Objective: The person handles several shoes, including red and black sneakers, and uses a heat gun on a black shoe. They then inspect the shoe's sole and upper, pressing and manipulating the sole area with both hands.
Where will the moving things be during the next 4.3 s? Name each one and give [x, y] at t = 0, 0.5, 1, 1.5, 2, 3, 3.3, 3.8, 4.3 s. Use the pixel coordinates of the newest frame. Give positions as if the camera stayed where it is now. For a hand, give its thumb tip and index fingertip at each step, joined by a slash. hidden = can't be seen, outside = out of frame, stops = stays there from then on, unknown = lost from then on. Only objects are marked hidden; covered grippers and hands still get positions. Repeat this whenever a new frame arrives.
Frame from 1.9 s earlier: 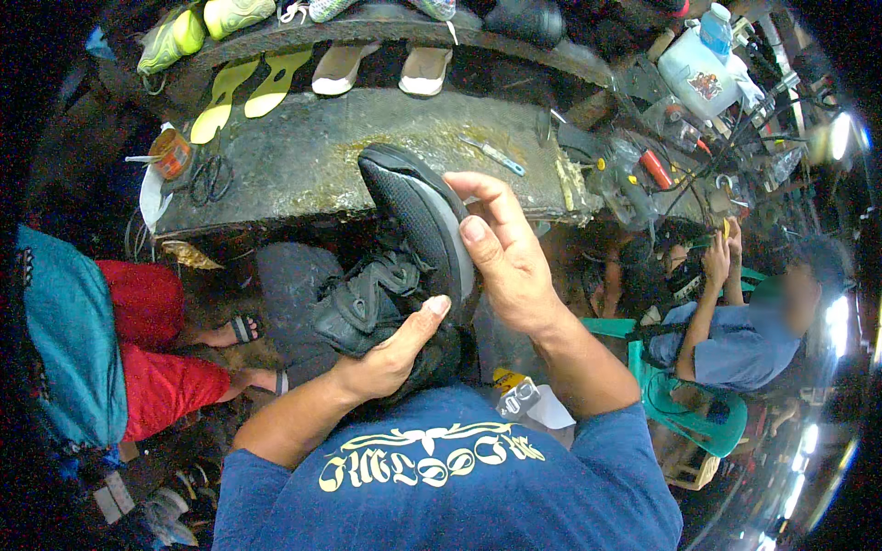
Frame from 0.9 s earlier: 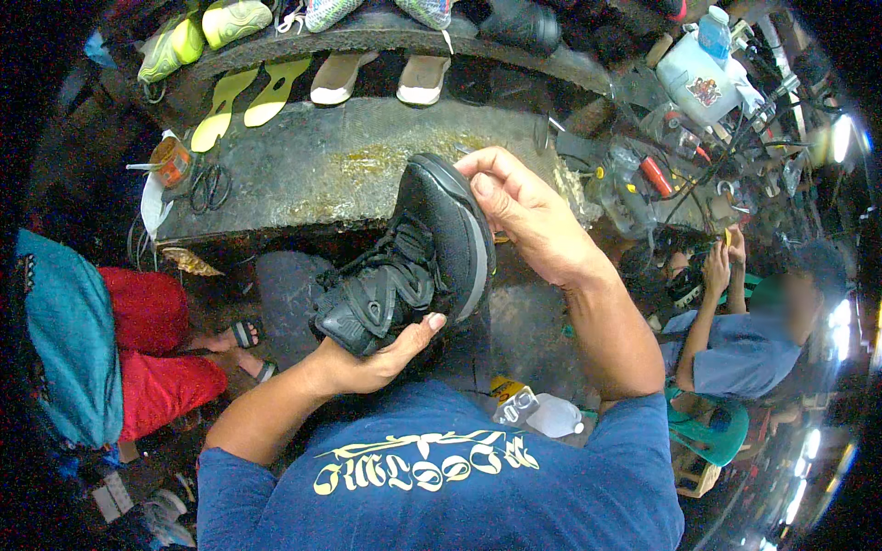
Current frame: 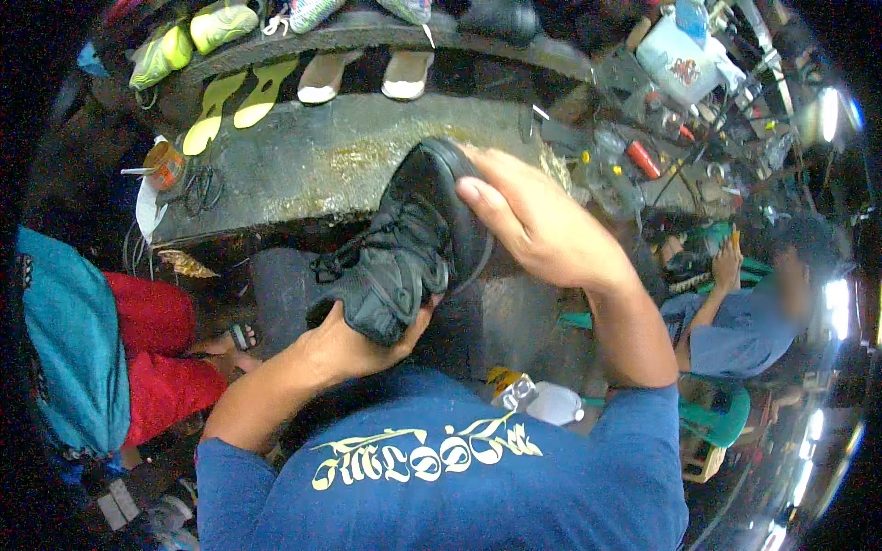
black sneaker with multicolored sole: [409, 248] [382, 318] [374, 302] [385, 239] [468, 294] [425, 271] [357, 262] [294, 287] [354, 282]
left hand: [431, 312]/[438, 289] [364, 269]/[399, 269] [349, 273]/[376, 267] [324, 244]/[372, 221] [294, 317]/[303, 294] [432, 212]/[455, 192] [324, 227]/[356, 199] [263, 317]/[226, 281] [337, 370]/[317, 377]
right hand: [464, 188]/[452, 151] [457, 270]/[454, 268] [474, 294]/[476, 280] [441, 294]/[429, 256] [487, 347]/[499, 260] [495, 256]/[495, 199] [379, 345]/[409, 236] [351, 342]/[333, 267] [395, 343]/[397, 280]

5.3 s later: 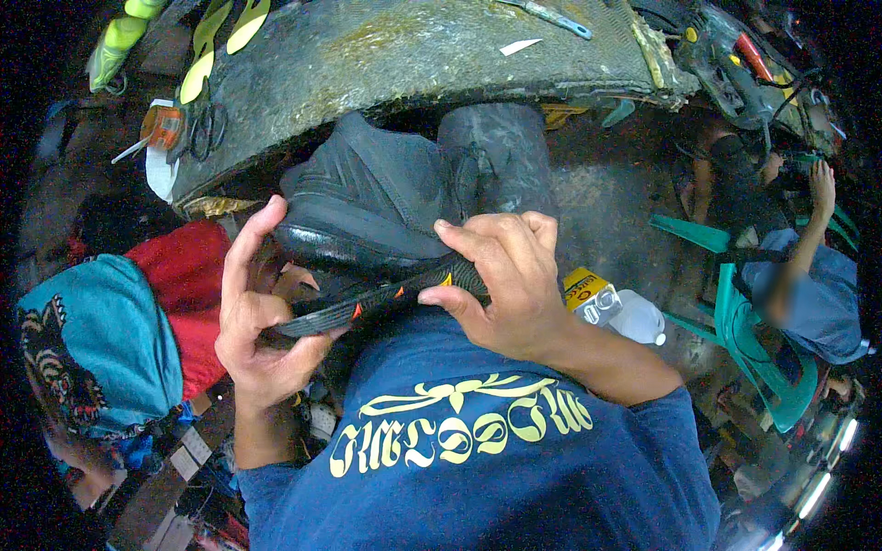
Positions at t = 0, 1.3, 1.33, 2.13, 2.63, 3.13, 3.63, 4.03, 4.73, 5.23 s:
black sneaker with multicolored sole: [375, 220] [460, 266] [451, 266] [354, 258] [357, 263] [358, 267] [363, 275] [356, 260] [357, 256] [358, 254]
left hand: [345, 309]/[297, 311] [441, 427]/[410, 317] [434, 424]/[396, 322] [328, 345]/[300, 342] [329, 356]/[297, 357] [333, 368]/[295, 370] [349, 383]/[303, 379] [337, 368]/[295, 362] [334, 348]/[298, 337] [340, 336]/[296, 327]
right hand: [421, 310]/[439, 228] [516, 309]/[521, 256] [513, 310]/[517, 256] [407, 333]/[418, 266] [404, 333]/[422, 283] [425, 342]/[418, 274] [431, 352]/[441, 304] [442, 361]/[418, 268] [407, 339]/[405, 277] [394, 335]/[416, 256]

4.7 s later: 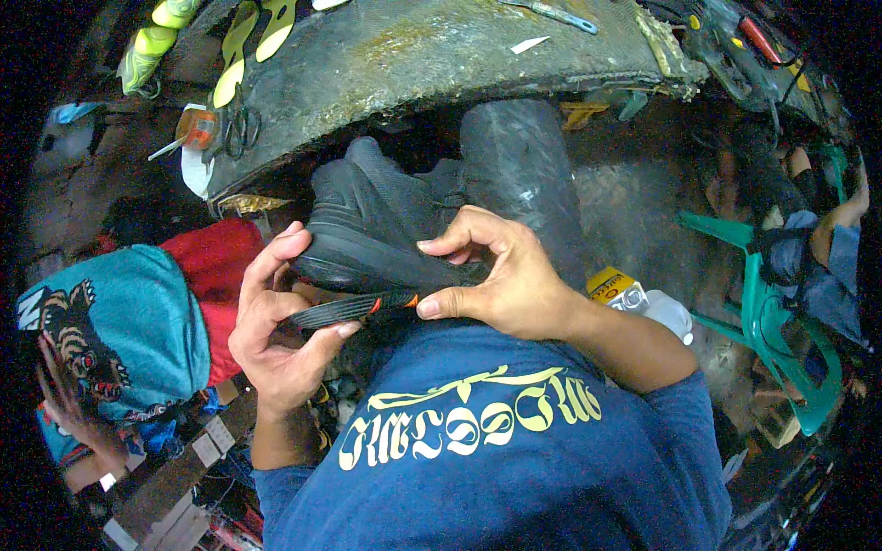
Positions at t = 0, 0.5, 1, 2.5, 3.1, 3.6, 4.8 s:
black sneaker with multicolored sole: [379, 237] [379, 233] [399, 206] [524, 185] [494, 174] [510, 180] [518, 184]
left hand: [355, 323]/[321, 310] [360, 311]/[319, 299] [398, 259]/[347, 217] [475, 123]/[429, 28] [478, 233]/[498, 57] [503, 226]/[494, 64] [509, 230]/[525, 71]
right hand: [425, 316]/[424, 257] [411, 310]/[434, 237] [445, 285]/[467, 176] [631, 216]/[627, 195] [593, 169]/[612, 148] [580, 148]/[618, 136] [608, 169]/[617, 151]

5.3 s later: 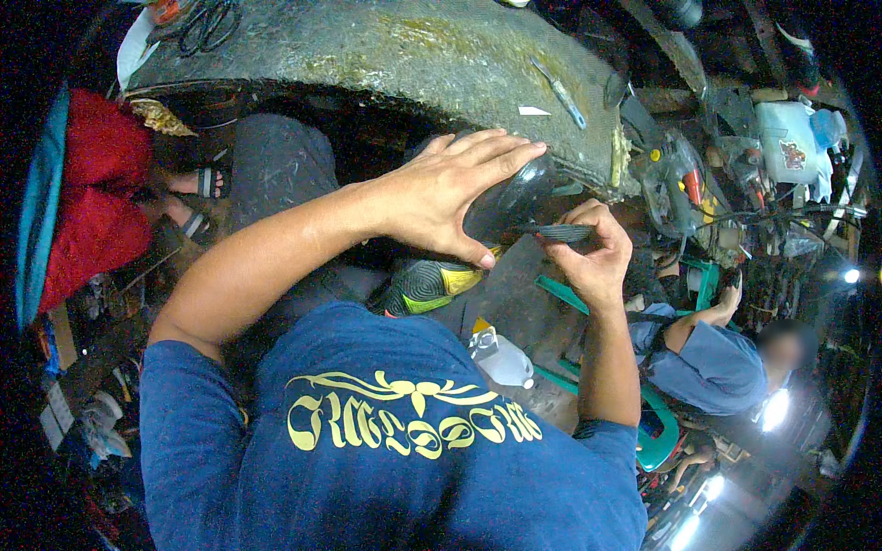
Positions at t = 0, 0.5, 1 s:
left hand: [482, 257]/[539, 149] [489, 252]/[541, 151] [482, 228]/[525, 132]
right hand: [544, 241]/[566, 232] [541, 227]/[557, 215] [528, 214]/[553, 205]

